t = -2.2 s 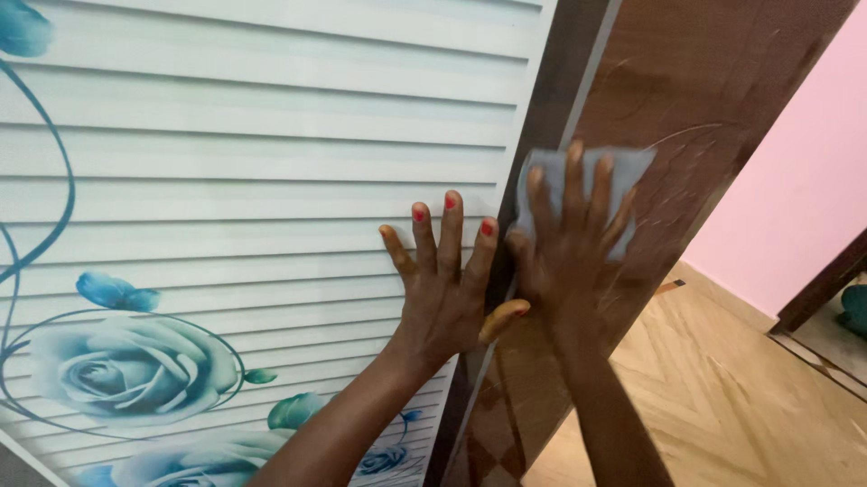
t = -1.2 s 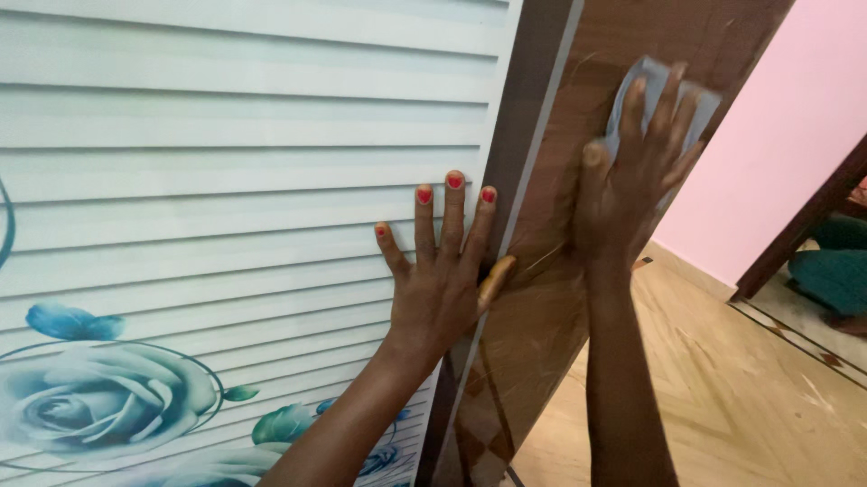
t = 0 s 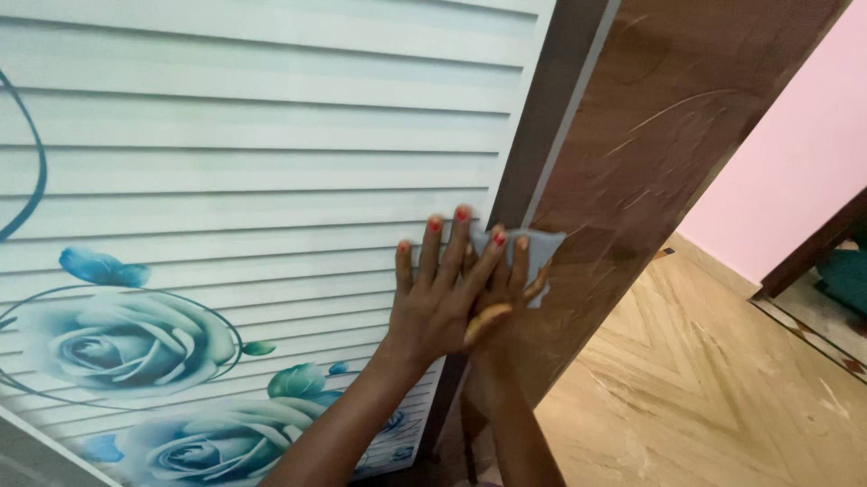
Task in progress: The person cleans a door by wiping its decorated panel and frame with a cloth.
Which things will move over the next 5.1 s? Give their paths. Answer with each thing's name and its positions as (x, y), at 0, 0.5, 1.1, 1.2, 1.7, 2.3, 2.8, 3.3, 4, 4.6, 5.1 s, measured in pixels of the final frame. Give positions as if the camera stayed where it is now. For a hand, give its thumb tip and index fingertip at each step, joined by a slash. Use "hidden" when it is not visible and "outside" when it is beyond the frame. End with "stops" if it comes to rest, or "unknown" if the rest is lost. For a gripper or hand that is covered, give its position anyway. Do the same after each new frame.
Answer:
grey-blue cleaning cloth: (516, 264) (551, 324) (587, 306) (558, 343) (331, 371) (215, 310) (341, 197) outside (564, 237) outside (537, 62)
left hand: (512, 311)/(499, 242) (464, 353)/(461, 312) (455, 344)/(461, 313) (455, 343)/(460, 312) (294, 391)/(273, 343) (68, 377)/outside (67, 382)/outside (72, 382)/outside (190, 190)/(64, 94) (182, 192)/(32, 88) (177, 192)/(11, 93)
right hand: (445, 284)/(472, 249) (497, 342)/(524, 312) (553, 323)/(589, 289) (527, 349)/(565, 322) (280, 386)/(291, 349) (146, 333)/(151, 283) (261, 222)/(282, 156) outside (506, 249)/(559, 201) outside (482, 75)/outside

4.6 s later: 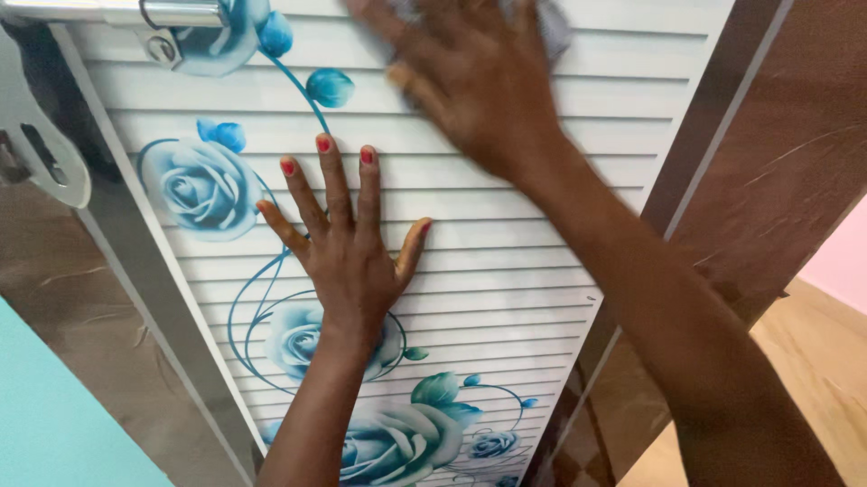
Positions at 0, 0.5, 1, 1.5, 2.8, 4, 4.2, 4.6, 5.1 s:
grey-blue cleaning cloth: (481, 34) (725, 110) (316, 163) (239, 185) (110, 256) (189, 200) (313, 165) (370, 138) (300, 335)
left hand: (428, 219)/(369, 154) (423, 219)/(361, 158) (363, 282)/(279, 209) (291, 216)/(249, 153) (182, 296)/(133, 249) (292, 230)/(172, 203) (418, 198)/(340, 145) (435, 195)/(423, 132) (364, 343)/(312, 317)
right hand: (414, 70)/(403, 34) (672, 121)/(716, 62) (291, 217)/(285, 146) (356, 203)/(390, 128) (371, 204)/(392, 145) (365, 198)/(373, 141) (437, 185)/(436, 131) (527, 160)/(545, 104) (516, 159)/(546, 96)

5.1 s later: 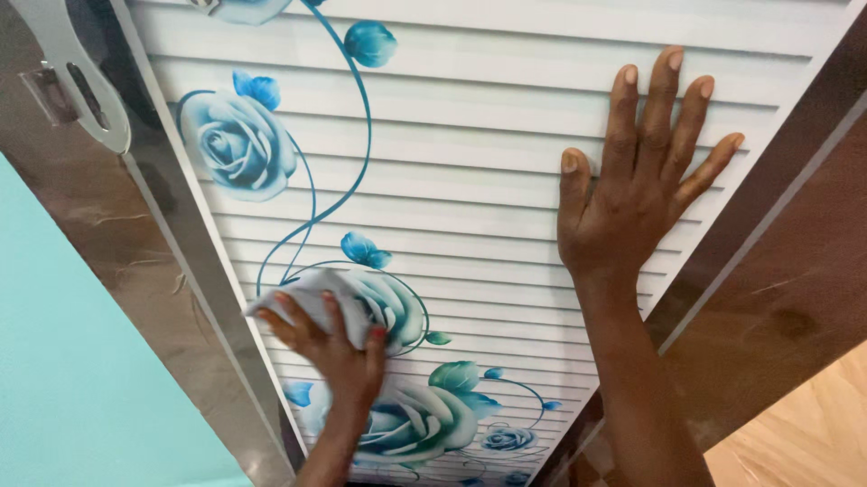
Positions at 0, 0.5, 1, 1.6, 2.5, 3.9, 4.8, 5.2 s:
grey-blue cleaning cloth: (316, 306) (382, 262) (195, 366) (354, 127) (601, 55) outside outside (774, 295)
left hand: (379, 323)/(330, 289) (428, 287)/(423, 247) (227, 368)/(186, 348) (411, 190)/(366, 100) (329, 195)/(269, 134) (819, 144)/(829, 22) outside outside/(858, 31)
right hand: (573, 149)/(622, 77) (584, 149)/(624, 81) (581, 149)/(622, 78) (568, 157)/(612, 88) (507, 91)/outside outside outside (709, 313)/(741, 264)

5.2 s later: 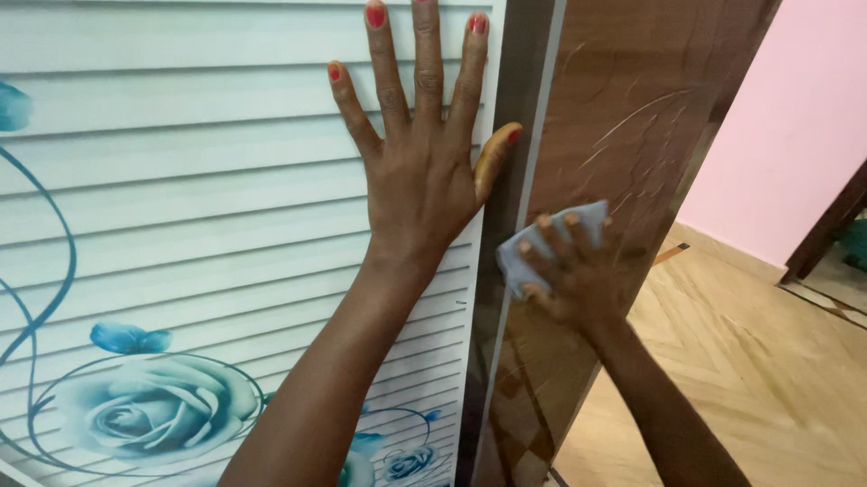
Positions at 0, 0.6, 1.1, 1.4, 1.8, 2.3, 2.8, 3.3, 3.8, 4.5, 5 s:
grey-blue cleaning cloth: (553, 248) (638, 118) (473, 304) (479, 167) (392, 370) (334, 270) (346, 382) (89, 159) (162, 419) outside outside
left hand: (530, 123)/(480, 27) (508, 123)/(475, 35) (495, 164)/(485, 82) (433, 216)/(417, 141) (311, 370)/(293, 325) (298, 373)/(277, 333) (266, 372)/(251, 324) outside (116, 461)/(59, 413) outside outside
right hand: (517, 278)/(521, 230) (591, 157)/(630, 94) (438, 334)/(443, 291) (428, 208)/(437, 144) (354, 395)/(346, 356) (285, 308)/(279, 255) (306, 410)/(298, 375) (4, 197)/outside (117, 454)/(67, 419) outside outside

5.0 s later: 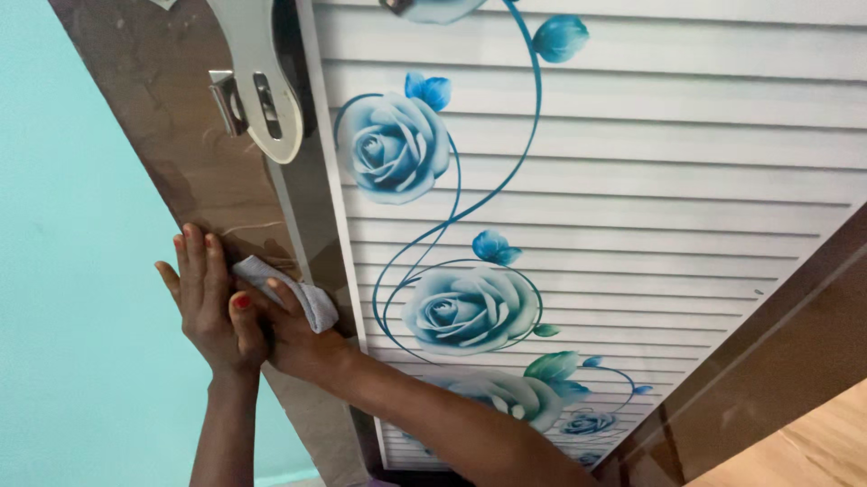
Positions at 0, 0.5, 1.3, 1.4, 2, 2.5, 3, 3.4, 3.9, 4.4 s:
grey-blue cleaning cloth: (282, 294) (475, 296) (536, 296) (628, 289) (807, 283) (741, 282) outside outside outside outside
left hand: (238, 291)/(212, 235) (311, 283)/(226, 257) (310, 293)/(226, 265) (309, 296)/(227, 268) (662, 301)/(666, 248) (653, 291)/(660, 243) (647, 292)/(655, 245) outside outside outside
right hand: (262, 329)/(241, 296) (441, 335)/(415, 300) (482, 320)/(497, 278) (552, 303)/(589, 259) (718, 276)/(785, 227) (668, 294)/(706, 249) outside outside outside outside

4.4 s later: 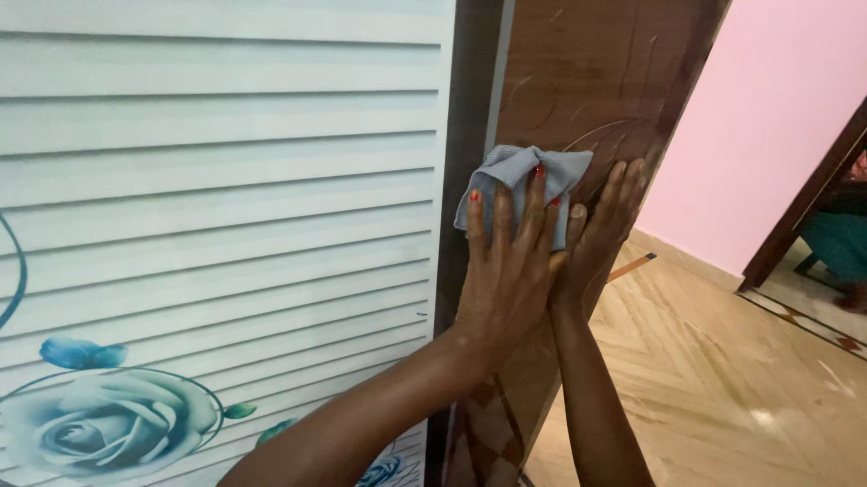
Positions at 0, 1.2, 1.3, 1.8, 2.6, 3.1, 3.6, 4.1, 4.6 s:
grey-blue cleaning cloth: (522, 193) (130, 109) (91, 118) (78, 66) outside (90, 154) outside outside outside
left hand: (558, 258)/(557, 193) (283, 186)/(214, 85) (275, 184)/(166, 86) (251, 154)/(160, 33) (92, 93)/(19, 25) (226, 208)/(166, 139) (68, 262)/outside outside (19, 327)/outside
right hand: (581, 204)/(625, 168) (580, 206)/(630, 169) (562, 200)/(609, 159) (405, 130)/(455, 65) (401, 148)/(445, 85) (395, 153)/(421, 95) (310, 165)/(335, 114) (157, 261)/(150, 191) (151, 262)/(145, 191)

